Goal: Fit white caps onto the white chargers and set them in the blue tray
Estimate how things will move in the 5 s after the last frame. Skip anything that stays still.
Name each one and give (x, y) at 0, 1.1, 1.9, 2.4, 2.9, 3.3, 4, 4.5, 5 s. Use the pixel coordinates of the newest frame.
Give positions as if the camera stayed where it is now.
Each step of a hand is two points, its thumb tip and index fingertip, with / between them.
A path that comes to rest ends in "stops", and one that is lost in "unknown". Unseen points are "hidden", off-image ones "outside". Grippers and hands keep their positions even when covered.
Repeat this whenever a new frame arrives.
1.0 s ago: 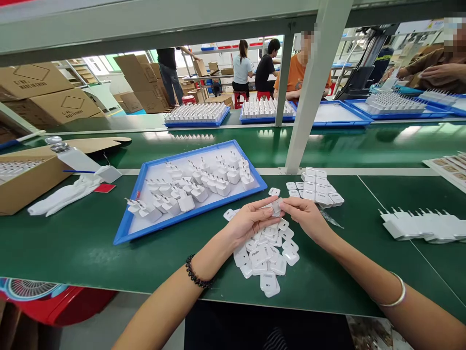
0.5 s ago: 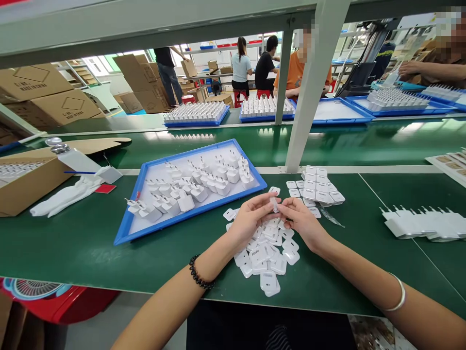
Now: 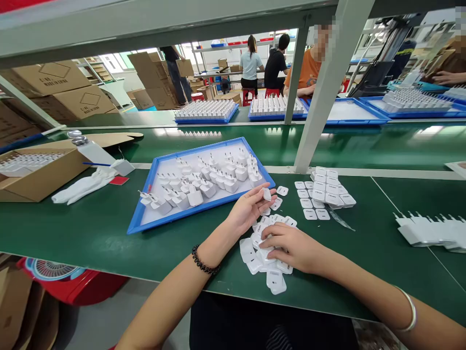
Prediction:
stack of white square caps: (267, 194) (270, 202) (281, 211) (282, 211) (283, 205) (274, 200) (270, 200) (279, 211) (279, 214)
white square cap: hidden (279, 242) (291, 205) (294, 201) (286, 204) (282, 213) (283, 212) hidden hidden
left hand: (264, 191)/(270, 184) (269, 197)/(274, 191) (280, 205)/(289, 201) (283, 205)/(293, 205) (278, 202)/(284, 194) (277, 201)/(282, 197) (276, 200)/(280, 196) (278, 212)/(291, 209) (278, 206)/(288, 206)
right hand: (269, 255)/(261, 253) (277, 252)/(289, 243) (291, 206)/(294, 209) (294, 200)/(296, 204) (297, 211)/(286, 215) (294, 215)/(286, 217) (293, 215)/(284, 215) (297, 210)/(284, 209) (297, 212)/(281, 215)

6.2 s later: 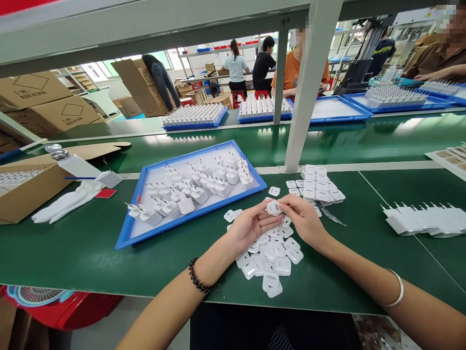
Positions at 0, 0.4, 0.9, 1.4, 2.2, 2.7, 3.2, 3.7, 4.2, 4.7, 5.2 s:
stack of white square caps: (273, 208) (277, 218) (267, 206) (261, 201) (262, 198) (265, 202) (275, 206) (273, 208) (275, 208) (268, 203) (273, 212)
white square cap: hidden hidden (284, 219) (280, 205) hidden hidden hidden hidden hidden hidden hidden
white square cap: (296, 255) (296, 255) (296, 255) (296, 255) (296, 255) (296, 255) (296, 255) (296, 255) (296, 255) (296, 254) (292, 233)
left hand: (267, 202)/(276, 203) (277, 216)/(287, 214) (269, 208)/(272, 198) (264, 201)/(265, 193) (261, 200)/(263, 189) (264, 202)/(267, 193) (275, 208)/(275, 195) (271, 209)/(272, 197) (275, 212)/(278, 201) (266, 202)/(270, 194) (276, 212)/(279, 205)
right hand: (280, 203)/(275, 209) (279, 209)/(274, 215) (285, 225)/(286, 219) (283, 202)/(287, 208) (276, 237)/(286, 225) (292, 221)/(291, 214) (277, 208)/(278, 210) (273, 211)/(280, 217) (272, 214)/(289, 217) (302, 261)/(293, 245) (295, 239)/(292, 238)

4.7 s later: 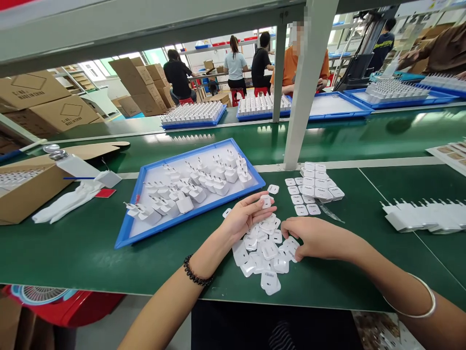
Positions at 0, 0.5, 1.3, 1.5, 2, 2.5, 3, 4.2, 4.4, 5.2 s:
stack of white square caps: (266, 201) (273, 209) (278, 211) (271, 205) (268, 200) (267, 197) (269, 199) (274, 208) (275, 210) (286, 195)
white square cap: (294, 252) (290, 231) (296, 200) (291, 199) (277, 202) (278, 203) (279, 201) hidden hidden hidden
left hand: (264, 201)/(268, 192) (274, 210)/(278, 203) (276, 217)/(281, 204) (271, 208)/(275, 195) (276, 207)/(273, 190) (267, 199)/(267, 186) (267, 202)/(269, 189) (273, 208)/(282, 206) (274, 209)/(283, 206) (265, 199)/(270, 196)
right hand: (300, 259)/(291, 243) (293, 237)/(290, 236) (291, 204)/(291, 201) (286, 202)/(286, 201) (281, 201)/(281, 201) (279, 201)/(275, 204) (279, 202)/(280, 207) (279, 211)/(269, 204) (279, 213)/(269, 205) (284, 203)/(283, 196)

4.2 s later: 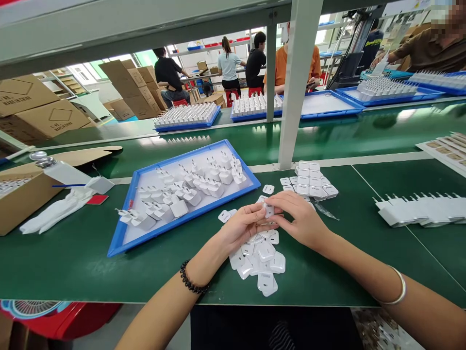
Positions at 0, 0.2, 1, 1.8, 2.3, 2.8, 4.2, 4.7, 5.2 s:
stack of white square caps: (268, 209) (269, 212) (281, 196) (279, 200) stops
small stack of white square caps: hidden hidden hidden hidden hidden hidden (267, 208) (262, 201) (254, 200)
left hand: (268, 209)/(277, 207) (269, 210)/(277, 207) (260, 200)/(264, 197) (257, 201)/(259, 194) (248, 195)/(250, 189) (256, 200)/(257, 196) (263, 204)/(273, 201) (260, 202)/(263, 192) (254, 197)/(257, 189)
right hand: (274, 212)/(263, 205) (273, 214)/(263, 207) (279, 204)/(278, 196) (278, 203)/(279, 199) (277, 198)/(275, 196) (264, 220)/(262, 216) (274, 208)/(273, 218) (271, 210)/(268, 208) (274, 236)/(274, 226)

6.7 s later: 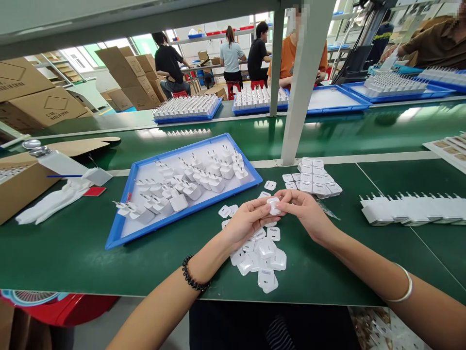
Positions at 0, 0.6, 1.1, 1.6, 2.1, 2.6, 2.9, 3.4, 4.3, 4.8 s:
small stack of white square caps: (274, 205) (267, 202) (258, 199) (268, 211) (268, 208) (267, 207) (253, 194) (261, 197) (271, 204) (256, 193)
left hand: (274, 205)/(282, 200) (268, 200)/(277, 199) (257, 194)/(262, 189) (269, 205)/(278, 204) (270, 213)/(277, 204) (269, 206)/(275, 206) (256, 191)/(258, 187) (260, 194)/(262, 191) (275, 211)/(280, 196) (256, 191)/(260, 182)
right hand: (275, 203)/(284, 210) (271, 208)/(265, 201) (273, 225)/(272, 218) (274, 210)/(271, 208) (270, 216)/(268, 205) (272, 214)/(263, 200) (272, 218)/(269, 211) (271, 225)/(272, 218) (271, 206)/(275, 216) (270, 208)/(277, 214)

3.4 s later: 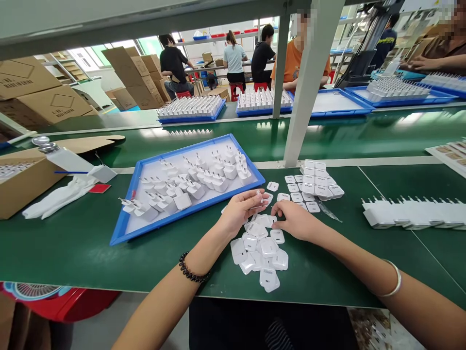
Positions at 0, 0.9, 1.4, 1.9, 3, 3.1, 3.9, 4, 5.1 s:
small stack of white square caps: (264, 197) (274, 204) (260, 193) (262, 197) (274, 204) (273, 204) (263, 197) (264, 198) (268, 216)
white square cap: (277, 236) (277, 236) (277, 236) (278, 237) (276, 204) (275, 204) hidden hidden hidden
white square cap: hidden hidden hidden hidden (269, 248) (269, 248) (270, 248) (270, 248) (277, 207)
left hand: (264, 194)/(266, 191) (278, 211)/(283, 196) (260, 191)/(264, 183) (265, 197)/(266, 187) (271, 202)/(283, 203) (270, 201)/(282, 202) (262, 194)/(267, 190) (263, 194)/(267, 191) (274, 213)/(280, 211)
right hand: (273, 225)/(274, 218) (275, 205)/(278, 216) (273, 208)/(279, 214) (281, 244)/(281, 234) (276, 209)/(273, 199) (275, 210)/(272, 199) (268, 260)/(269, 244) (268, 255)/(270, 243) (289, 199)/(272, 200)

